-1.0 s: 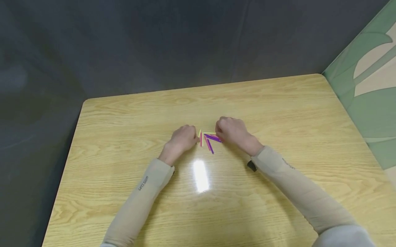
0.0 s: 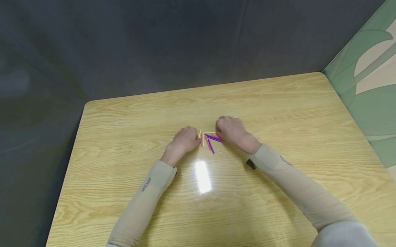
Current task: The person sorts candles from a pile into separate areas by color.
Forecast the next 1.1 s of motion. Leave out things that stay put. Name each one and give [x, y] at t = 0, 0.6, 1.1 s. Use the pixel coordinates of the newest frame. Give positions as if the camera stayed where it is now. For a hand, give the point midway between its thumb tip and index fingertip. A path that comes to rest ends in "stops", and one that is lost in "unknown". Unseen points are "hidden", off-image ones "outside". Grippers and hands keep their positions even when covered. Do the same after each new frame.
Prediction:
yellow candle: [211, 132] [212, 126] [216, 122]

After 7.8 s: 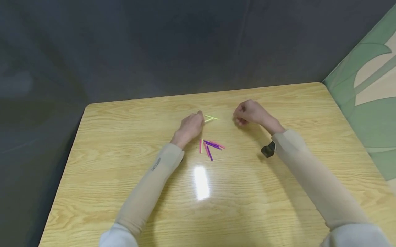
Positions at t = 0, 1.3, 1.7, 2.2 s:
right hand: [240, 115] [234, 126] [229, 127] [227, 128]

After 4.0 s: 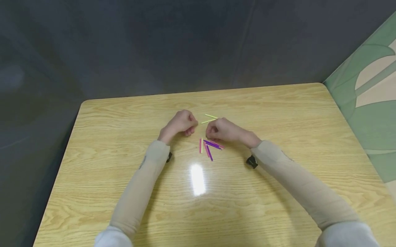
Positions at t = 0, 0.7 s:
left hand: [201, 124] [198, 142]

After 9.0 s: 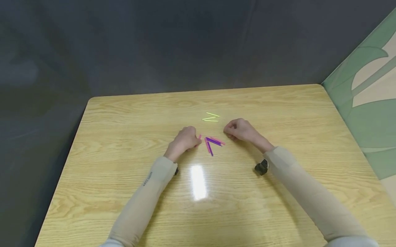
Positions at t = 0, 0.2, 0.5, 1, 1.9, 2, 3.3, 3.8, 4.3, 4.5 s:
pink candle: [199, 140] [199, 140] [199, 140] [199, 139] [191, 129] [191, 128] [189, 127] stops
left hand: [202, 144] [201, 144] [200, 145] [200, 144] [192, 133] stops
right hand: [230, 131] [230, 131] [230, 132] [230, 132] [230, 132] [229, 132] [227, 138] [227, 143] stops

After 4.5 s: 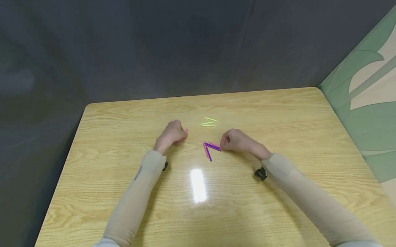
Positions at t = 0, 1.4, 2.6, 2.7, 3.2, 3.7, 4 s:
pink candle: [215, 145] [216, 144] [216, 137] [215, 136] [210, 133] [201, 133] [197, 134]
right hand: [226, 149] [226, 147] [226, 140] [226, 139] [221, 135] [212, 133] [207, 133]

